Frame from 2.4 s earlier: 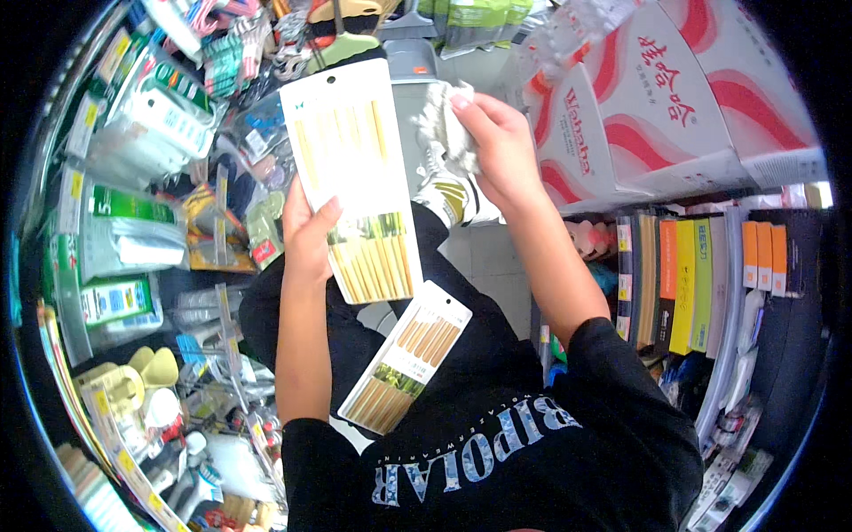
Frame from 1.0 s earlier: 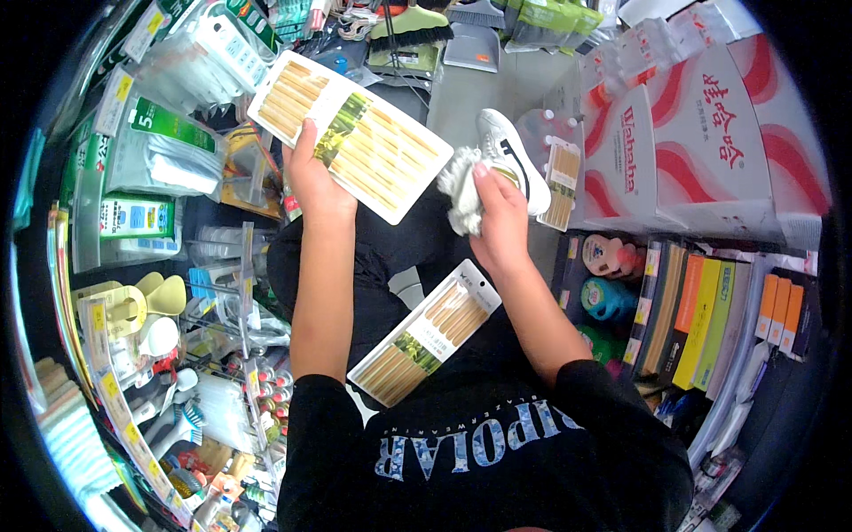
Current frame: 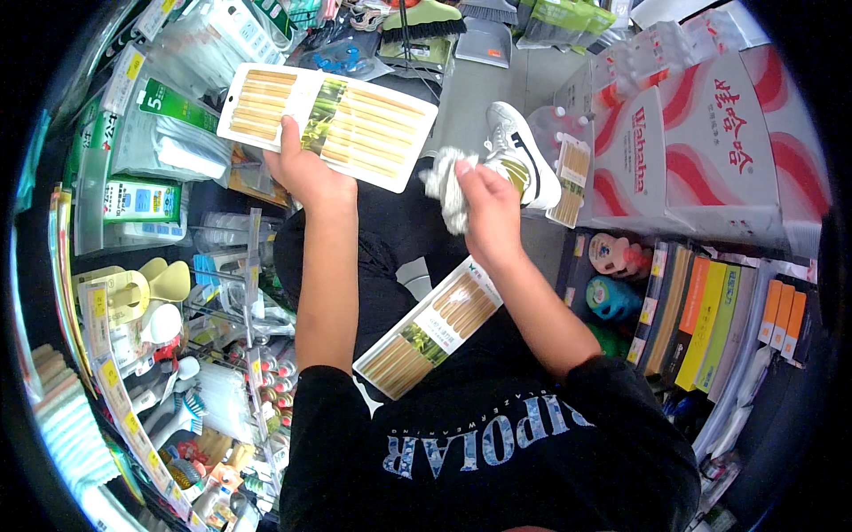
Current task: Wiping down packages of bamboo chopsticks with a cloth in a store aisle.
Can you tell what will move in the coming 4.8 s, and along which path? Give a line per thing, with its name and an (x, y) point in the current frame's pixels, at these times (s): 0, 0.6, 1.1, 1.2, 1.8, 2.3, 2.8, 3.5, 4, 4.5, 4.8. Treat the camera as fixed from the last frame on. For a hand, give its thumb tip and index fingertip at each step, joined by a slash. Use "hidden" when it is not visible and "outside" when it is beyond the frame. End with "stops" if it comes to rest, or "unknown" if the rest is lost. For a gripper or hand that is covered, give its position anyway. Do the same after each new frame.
pack of bamboo chopsticks: (329, 125) (321, 124) (397, 94) (423, 101) (482, 167) (484, 159) (475, 153) (410, 149) (435, 155) (450, 164) (433, 144)
crumpled white cloth: (449, 186) (410, 234) (503, 177) (539, 175) (588, 114) (567, 115) (533, 132) (541, 221) (489, 79) (512, 102) (482, 127)
left hand: (290, 115)/(277, 103) (289, 113)/(271, 107) (282, 127)/(325, 70) (263, 137)/(336, 71) (468, 159)/(474, 125) (471, 147)/(474, 115) (457, 133)/(460, 108) (374, 111)/(381, 95) (417, 117)/(422, 102) (434, 131)/(439, 116) (412, 119)/(414, 100)
right hand: (455, 164)/(438, 169) (417, 210)/(403, 214) (513, 131)/(495, 134) (552, 128)/(530, 124) (609, 87)/(582, 72) (569, 84)/(552, 82) (534, 113)/(520, 116) (532, 200)/(524, 205) (496, 62)/(495, 51) (515, 68)/(498, 68) (483, 115)/(475, 120)

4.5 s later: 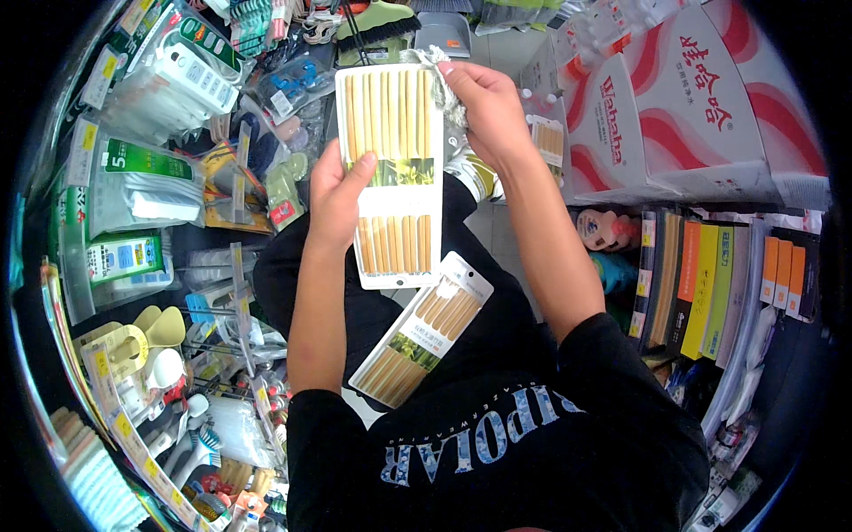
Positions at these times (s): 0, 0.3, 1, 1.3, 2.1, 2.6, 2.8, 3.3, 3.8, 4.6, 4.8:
pack of bamboo chopsticks: (393, 178) (371, 162) (318, 169) (307, 173) (297, 175) (289, 172) (290, 179) (293, 182) (300, 180) (279, 162) (279, 164)
crumpled white cloth: (447, 100) (420, 133) (468, 182) (418, 185) (466, 172) (350, 233) (364, 289) (368, 293) (382, 247) (376, 175) (364, 293)
left hand: (369, 149)/(373, 130) (344, 141)/(346, 119) (259, 156)/(266, 142) (261, 157)/(264, 143) (244, 168)/(248, 151) (240, 173)/(241, 159) (239, 175)/(240, 162) (248, 172)/(248, 164) (256, 163)/(253, 153) (239, 168)/(232, 164) (232, 172)/(229, 167)
right hand: (444, 63)/(427, 66) (418, 121)/(412, 127) (472, 169)/(460, 166) (405, 167)/(395, 167) (476, 152)/(455, 148) (371, 265)/(349, 240) (378, 296)/(352, 293) (386, 309)/(350, 306) (395, 269)/(371, 243) (385, 185)/(387, 140) (375, 291)/(349, 258)

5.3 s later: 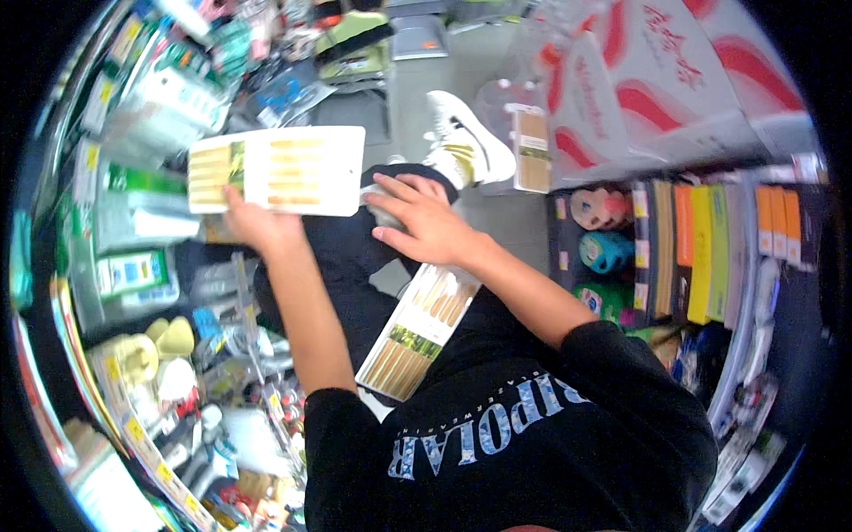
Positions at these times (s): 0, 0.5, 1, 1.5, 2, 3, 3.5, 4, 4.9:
pack of bamboo chopsticks: (273, 170) (311, 159) (311, 166) (327, 170) (330, 176) (346, 167) stops
crumpled white cloth: (383, 209) (415, 206) stops
left hand: (227, 180)/(235, 164) (274, 156)/(290, 140) (277, 161)/(292, 146) (296, 154)/(310, 146) (294, 159)/(310, 149) (313, 147)/(327, 143) stops
right hand: (383, 231)/(373, 194) (510, 186)/(510, 170) (611, 211)/(614, 215) (791, 254)/(792, 276) (782, 259)/(779, 261) (774, 256)/(776, 275) (775, 257)/(775, 273) (778, 272)/(776, 279) (781, 256)/(779, 271)

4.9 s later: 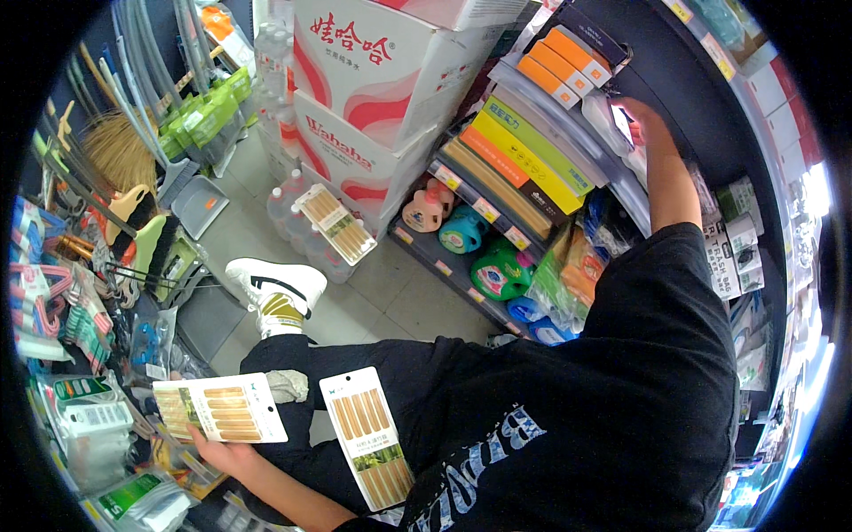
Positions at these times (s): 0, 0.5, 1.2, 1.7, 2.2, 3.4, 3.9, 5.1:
pack of bamboo chopsticks: (218, 408) (219, 408) (214, 434) (206, 450) (235, 451) (232, 441) (236, 452) (232, 463)
crumpled white cloth: (286, 386) (286, 386) (286, 386) (251, 398) (212, 412) (267, 440) (195, 336) (321, 438)
left hand: (188, 419)/(193, 400) (188, 420)/(192, 397) (181, 442)/(181, 421) (178, 483)/(165, 450) (187, 467)/(182, 420) (185, 450)/(202, 398) (185, 459)/(202, 406) (184, 476)/(185, 423)
right hand: (613, 99)/(623, 111) (609, 101)/(618, 110) (617, 93)/(625, 84) (286, 430)/(262, 420) (237, 457)/(213, 455) (267, 475)/(258, 475) (176, 403)/(169, 386) (296, 475)/(284, 475)

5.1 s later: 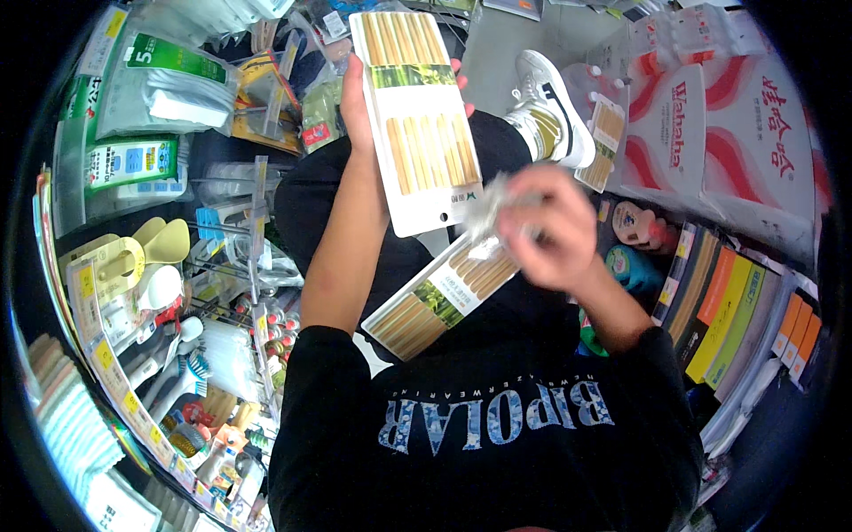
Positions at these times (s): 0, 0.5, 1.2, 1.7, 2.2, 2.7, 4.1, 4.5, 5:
pack of bamboo chopsticks: (415, 120) (417, 109) (416, 111) (427, 234) (466, 293) (459, 289) (446, 290) stops
pack of bamboo chopsticks: (442, 293) (442, 293) (442, 293) (442, 293) (450, 266) (446, 268) hidden hidden hidden
crumpled white cloth: (490, 219) (444, 221) (594, 257) (562, 266) (559, 291) (552, 283) (552, 260) stops
left hand: (349, 57)/(437, 41) (368, 48)/(454, 34) (383, 54)/(454, 31) (350, 305)/(373, 232) (412, 345)/(395, 326) (407, 341)/(391, 323) (413, 342)/(407, 329) (414, 342)/(408, 330) (417, 340)/(402, 326)
right hand: (509, 217)/(505, 202) (478, 226)/(458, 217) (596, 208)/(572, 211) (567, 217)/(550, 203) (561, 253)/(555, 236) (554, 244)/(548, 226) (549, 231)/(542, 230) stops

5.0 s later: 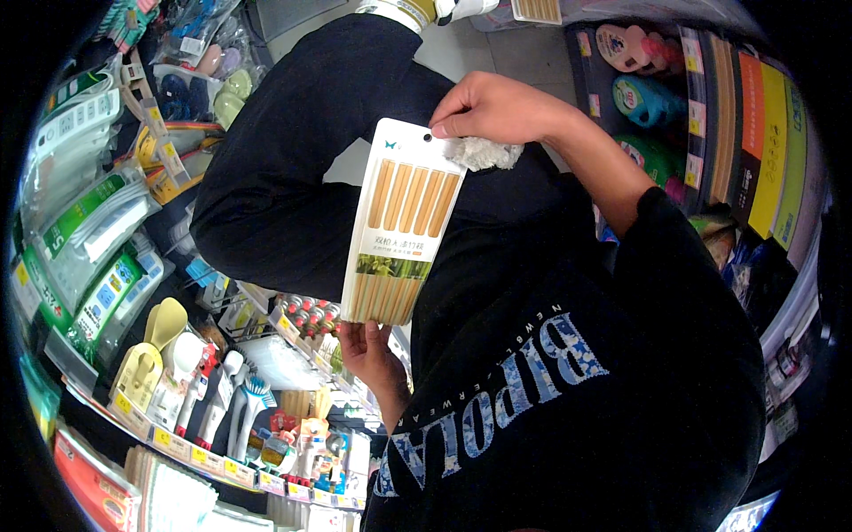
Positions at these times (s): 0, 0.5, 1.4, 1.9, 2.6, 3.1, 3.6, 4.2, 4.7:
pack of bamboo chopsticks: (403, 227) (403, 229) (407, 224) (400, 245) (403, 245) stops
pack of bamboo chopsticks: (537, 9) (537, 9) (537, 9) (537, 9) outside outside (45, 242) (129, 189) (125, 178)
crumpled white cloth: (486, 153) (489, 152) (490, 145) (495, 158) (539, 30) (593, 41) (366, 254) (326, 250) outside
left hand: (369, 318)/(354, 306) (372, 318)/(356, 307) (371, 311)/(356, 299) (360, 324)/(346, 304) (351, 329)/(332, 305) (291, 333)/(286, 324) (57, 273)/(89, 107) (113, 162)/(130, 113) unknown
right hand: (439, 129)/(436, 125) (443, 128)/(440, 125) (449, 131)/(455, 131) (451, 146)/(447, 138) (543, 7)/(535, 6) (598, 18)/(586, 11) (279, 172)/(263, 121) (300, 183)/(283, 181) unknown

